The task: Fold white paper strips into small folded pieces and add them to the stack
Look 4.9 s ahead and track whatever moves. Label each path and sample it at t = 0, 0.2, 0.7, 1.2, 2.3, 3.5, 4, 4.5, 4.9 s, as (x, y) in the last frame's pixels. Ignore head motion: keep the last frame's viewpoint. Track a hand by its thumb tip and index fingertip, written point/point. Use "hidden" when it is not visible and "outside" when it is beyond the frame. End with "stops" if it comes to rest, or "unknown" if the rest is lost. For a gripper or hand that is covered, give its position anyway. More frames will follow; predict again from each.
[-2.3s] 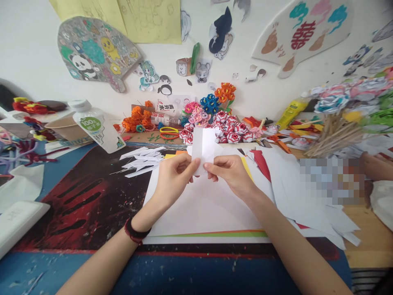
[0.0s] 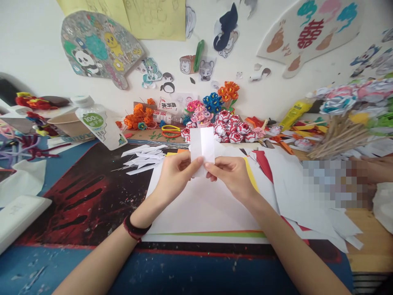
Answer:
small folded white paper: (202, 151) (201, 150) (202, 151) (202, 151) (210, 148) (207, 148) (204, 145) (211, 155) (210, 154)
left hand: (206, 159)/(203, 169) (203, 157)/(199, 169) (204, 158)/(200, 170) (204, 158)/(199, 170) (212, 169)/(207, 178) (211, 168)/(208, 177) (208, 164)/(206, 173) (212, 172)/(210, 181) (209, 171)/(207, 180)
right hand: (206, 164)/(208, 175) (206, 165)/(205, 174) (205, 166)/(207, 176) (206, 166)/(207, 176) (209, 164)/(213, 174) (214, 160)/(212, 175) (211, 163)/(209, 172) (211, 175)/(209, 176) (217, 170)/(219, 173)

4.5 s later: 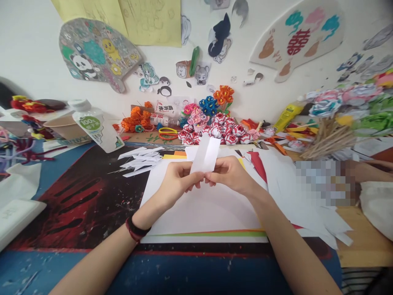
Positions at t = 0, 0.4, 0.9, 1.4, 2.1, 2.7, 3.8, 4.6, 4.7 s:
small folded white paper: (205, 157) (204, 156) (206, 154) (204, 157) (207, 154) (209, 150) (205, 148) (213, 152) (214, 153)
left hand: (206, 173)/(205, 181) (204, 172)/(202, 180) (208, 171)/(205, 182) (203, 177)/(201, 187) (202, 161)/(197, 177) (194, 167)/(205, 163) (197, 163)/(195, 151) (196, 164)/(196, 170) (197, 165)/(196, 171)
right hand: (205, 175)/(203, 177) (211, 171)/(213, 174) (206, 171)/(207, 177) (205, 174)/(207, 179) (208, 168)/(210, 174) (209, 165)/(208, 168) (204, 171)/(199, 164) (201, 172)/(199, 170) (203, 170)/(199, 169)

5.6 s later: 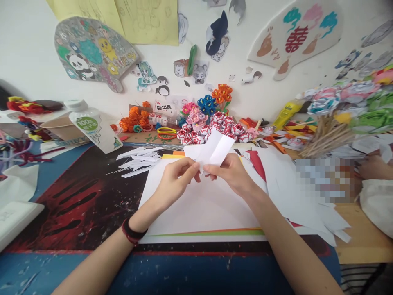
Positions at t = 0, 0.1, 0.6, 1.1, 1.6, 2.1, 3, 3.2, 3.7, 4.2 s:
small folded white paper: (214, 152) (216, 151) (217, 150) (214, 153) (211, 156) (200, 173) (202, 172) (205, 172) stops
left hand: (201, 164)/(199, 176) (204, 168)/(202, 176) (203, 166)/(201, 178) (200, 165)/(198, 175) (202, 168)/(200, 180) (193, 163)/(191, 164) (195, 160)/(195, 165) (196, 162)/(195, 163) stops
right hand: (204, 167)/(204, 169) (205, 165)/(204, 167) (206, 164)/(206, 166) (203, 169)/(203, 169) (210, 156)/(207, 161) unknown

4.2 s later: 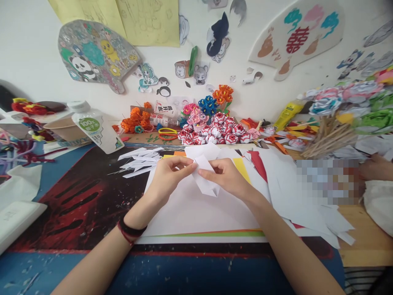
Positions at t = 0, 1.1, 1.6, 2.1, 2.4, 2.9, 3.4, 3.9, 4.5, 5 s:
small folded white paper: (207, 175) (209, 176) (210, 176) (211, 174) (212, 174) (207, 160) (200, 151) (203, 151) (201, 151) (208, 149)
left hand: (198, 165)/(195, 166) (196, 161)/(195, 168) (197, 163)/(195, 173) (199, 169)/(191, 183) (197, 164)/(191, 181) (193, 158)/(190, 160) (204, 167)/(201, 170) (200, 176)/(198, 161) (189, 168)/(199, 169) (200, 164)/(198, 159)
right hand: (199, 173)/(204, 179) (200, 173)/(210, 182) (200, 174)/(207, 182) (203, 172)/(213, 181) (204, 172)/(213, 181) (209, 159)/(207, 146) (207, 162)/(208, 167) (207, 162)/(209, 169) (205, 167)/(207, 172) (202, 171)/(197, 163)

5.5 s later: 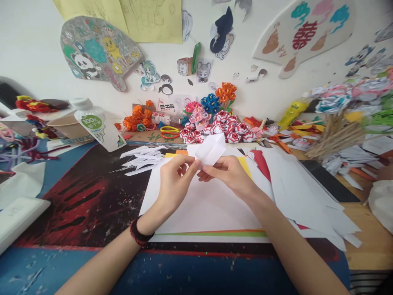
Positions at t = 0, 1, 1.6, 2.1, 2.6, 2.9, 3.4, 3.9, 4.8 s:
small folded white paper: (210, 151) (211, 153) (213, 150) (210, 152) (211, 154) (205, 161) (200, 164) (198, 166) (198, 168)
left hand: (199, 161)/(198, 166) (202, 162)/(200, 170) (208, 168)/(206, 180) (209, 171)/(201, 184) (200, 162)/(198, 177) (194, 164)/(189, 176) (191, 166)/(188, 168) (188, 167)/(190, 164) (189, 166)/(194, 162)
right hand: (203, 168)/(198, 167) (206, 168)/(205, 172) (209, 167)/(209, 172) (208, 167)/(210, 175) (206, 169)/(205, 174) (214, 155)/(211, 152) (207, 165)/(210, 168) (208, 168)/(207, 166) (208, 169)/(204, 163)

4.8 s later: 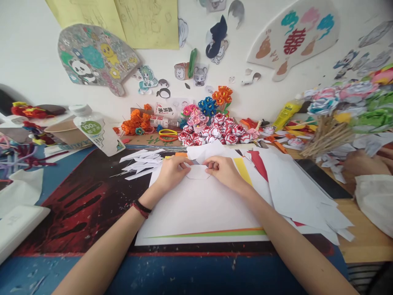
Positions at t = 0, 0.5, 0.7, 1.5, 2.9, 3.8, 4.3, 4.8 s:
small folded white paper: (198, 170) (197, 166) (198, 164) (198, 165) (198, 167) (199, 174) (206, 159) (198, 172)
left hand: (189, 168)/(193, 165) (190, 168)/(194, 167) (191, 169)/(194, 169) (193, 174)/(190, 174) (191, 170)/(192, 169) (193, 165)/(192, 168) (196, 165)/(195, 165) (190, 169)/(189, 172)
right hand: (207, 170)/(203, 165) (207, 170)/(203, 168) (207, 170)/(202, 170) (206, 172)/(203, 172) (202, 172)/(200, 169) (202, 172)/(201, 173) (204, 164)/(202, 165) (207, 174)/(207, 173)

